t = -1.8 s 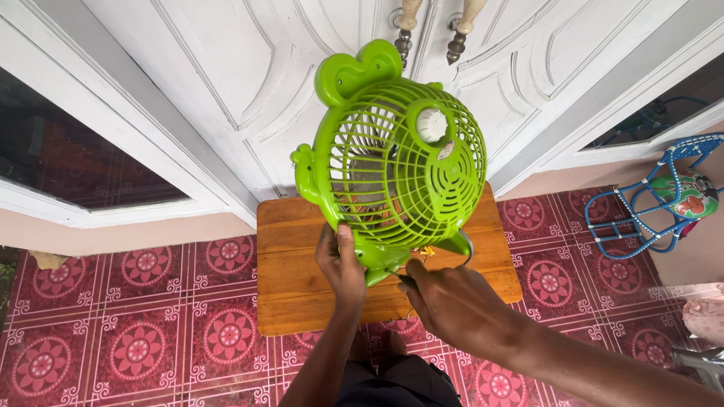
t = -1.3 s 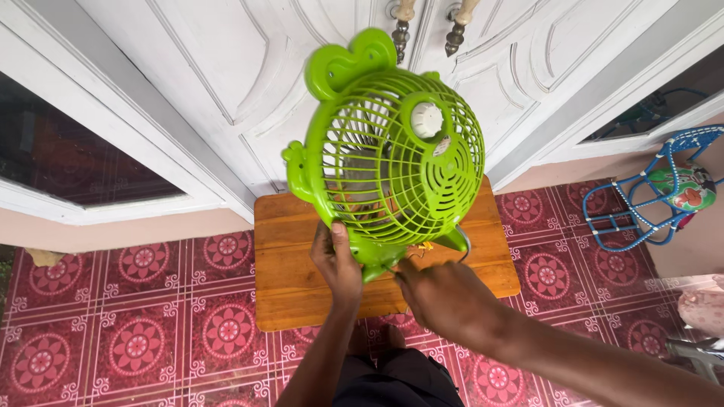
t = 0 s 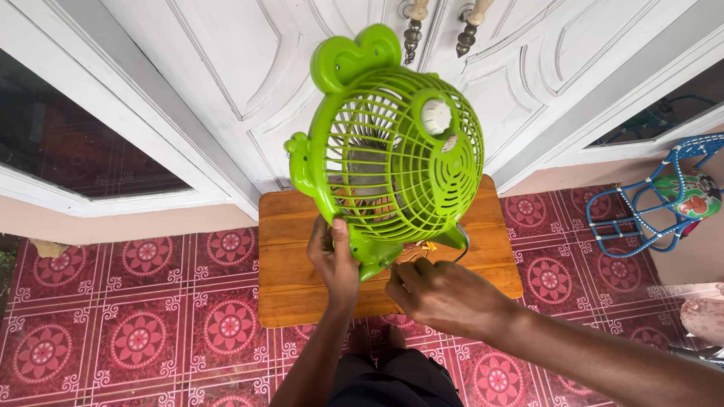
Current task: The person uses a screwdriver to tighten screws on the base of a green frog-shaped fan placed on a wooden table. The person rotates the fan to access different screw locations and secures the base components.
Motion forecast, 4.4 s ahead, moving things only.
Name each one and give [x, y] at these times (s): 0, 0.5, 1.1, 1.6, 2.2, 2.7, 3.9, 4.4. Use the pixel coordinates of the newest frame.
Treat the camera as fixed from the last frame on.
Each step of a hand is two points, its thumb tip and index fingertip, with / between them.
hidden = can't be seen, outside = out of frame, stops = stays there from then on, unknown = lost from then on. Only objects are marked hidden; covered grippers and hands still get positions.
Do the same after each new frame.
green frog-shaped fan: [393, 154] [391, 159] [399, 156] [389, 159] [394, 172] [421, 219] [326, 289] [337, 293]
small black-handled screwdriver: [394, 268] [401, 272] [396, 271] [399, 272] [564, 224] [517, 215] [420, 260] [405, 253]
left hand: [339, 220]/[345, 211] [342, 226]/[346, 219] [347, 229]/[351, 223] [339, 229]/[344, 218] [316, 230]/[341, 218] [334, 247]/[356, 237] [288, 328]/[298, 318] [301, 330]/[310, 321]
right hand: [421, 294]/[413, 284] [403, 281]/[397, 273] [403, 277]/[400, 273] [426, 294]/[405, 273] [545, 238]/[551, 218] [505, 254]/[491, 214] [414, 264]/[417, 263] [398, 259]/[403, 256]

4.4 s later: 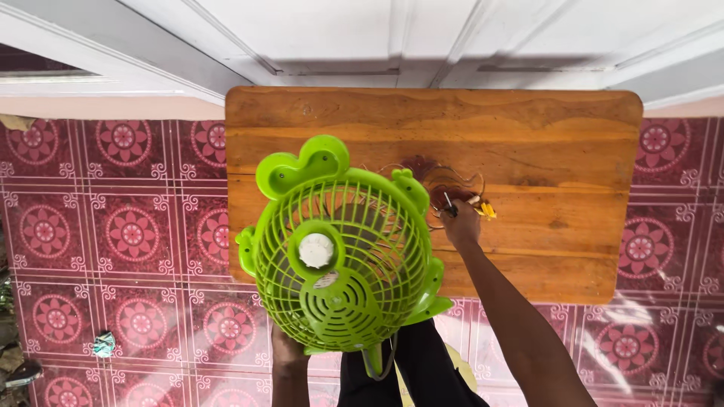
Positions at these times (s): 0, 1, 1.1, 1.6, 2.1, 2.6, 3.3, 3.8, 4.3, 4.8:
green frog-shaped fan: [342, 258] [339, 250] [337, 246] [345, 246] [370, 237] [394, 263] [398, 261] [405, 277] [410, 284] [407, 273]
small black-handled screwdriver: [451, 207] [450, 216] [447, 217] [471, 215] [555, 355] [586, 383] outside outside outside outside
left hand: [284, 307]/[300, 289] [271, 304]/[290, 282] [268, 304]/[287, 282] [274, 304]/[293, 280] [289, 291]/[309, 269] [290, 313]/[322, 282] [286, 311]/[324, 278] [286, 331]/[323, 292] [285, 337]/[324, 296] [291, 329]/[324, 287]
right hand: [440, 214]/[448, 210] [439, 221]/[448, 215] [439, 221]/[447, 213] [454, 213]/[458, 210] [509, 344]/[510, 335] [531, 369]/[535, 361] [549, 404]/[552, 401] outside outside [614, 391]/[614, 386]

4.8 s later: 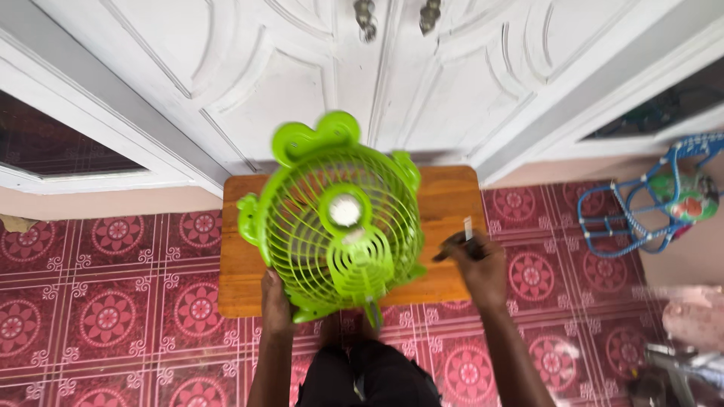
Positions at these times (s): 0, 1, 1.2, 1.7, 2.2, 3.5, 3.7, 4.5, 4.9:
green frog-shaped fan: [338, 227] [311, 272] [311, 265] [305, 257] [303, 253] [302, 239] stops
small black-handled screwdriver: [472, 243] [380, 274] [371, 269] [355, 261] [347, 264] [362, 260] [371, 259] [356, 267] [355, 266]
left hand: [269, 268]/[289, 252] [262, 301]/[279, 293] [267, 293]/[283, 287] [287, 283]/[262, 264] [295, 276]/[267, 256] [309, 248]/[291, 225] stops
right hand: [449, 243]/[449, 241] [365, 281]/[367, 262] [354, 283]/[357, 258] [340, 271]/[347, 254] [335, 271]/[339, 252] [357, 260]/[362, 259] [360, 262]/[362, 264] [345, 268]/[345, 266] [344, 267]/[345, 267]

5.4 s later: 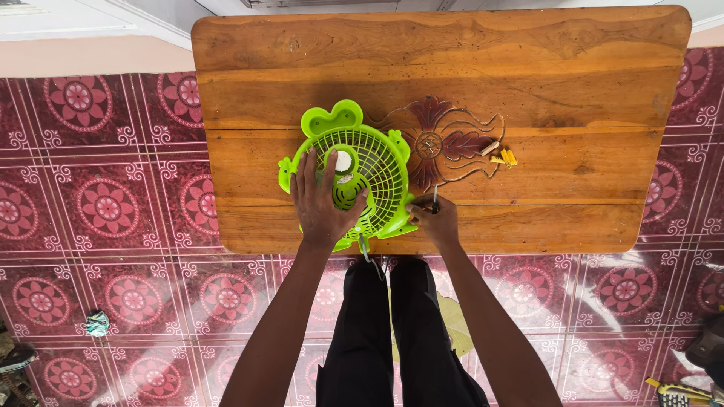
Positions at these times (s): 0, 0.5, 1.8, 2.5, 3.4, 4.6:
green frog-shaped fan: [348, 180] [349, 181] [348, 188] [347, 188] [348, 193] [349, 195]
small black-handled screwdriver: [434, 203] [434, 210] [422, 216] [412, 197] [418, 212] [419, 210]
left hand: [364, 188]/[335, 152] [356, 189]/[324, 152] [373, 199]/[335, 165] [375, 197]/[339, 163] [377, 196]/[341, 163] [381, 200]/[346, 169]
right hand: [408, 207]/[412, 206] [435, 213]/[430, 207] [420, 218]/[420, 211] [413, 211]/[414, 202] [421, 222]/[426, 204] [417, 220]/[427, 198]

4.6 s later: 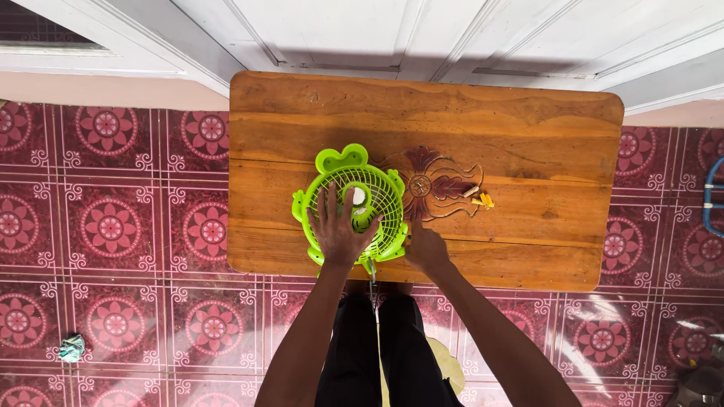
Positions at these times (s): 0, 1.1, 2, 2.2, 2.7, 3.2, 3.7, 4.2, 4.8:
right hand: [407, 244]/[416, 226] [411, 241]/[419, 226] [411, 230]/[422, 231] [409, 240]/[419, 230] [411, 242]/[414, 228] [409, 244]/[417, 237] [410, 232]/[409, 242] stops

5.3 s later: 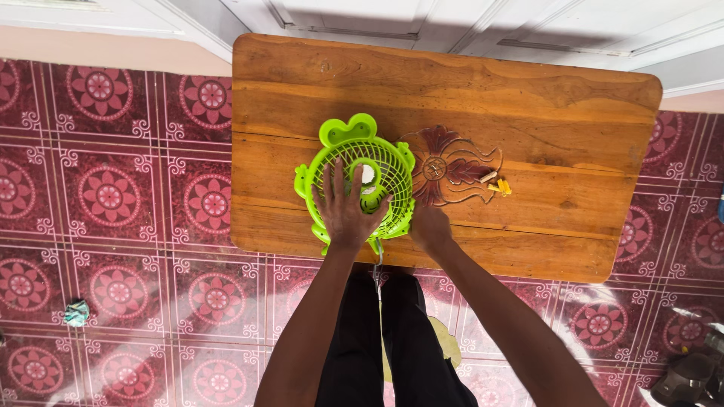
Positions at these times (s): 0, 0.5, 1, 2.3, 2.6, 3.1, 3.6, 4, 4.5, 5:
small black-handled screwdriver: hidden [416, 219] [469, 188] [425, 157] [419, 154] [434, 148] [436, 152] [436, 168] [432, 166] [426, 156]
right hand: [414, 222]/[418, 214] [419, 214]/[412, 216] [459, 193]/[466, 188] [415, 162]/[419, 157] [413, 159]/[415, 154] [414, 158]/[418, 154] [436, 153]/[437, 162] [432, 171]/[431, 165] [429, 169]/[428, 164] [430, 171]/[423, 161]

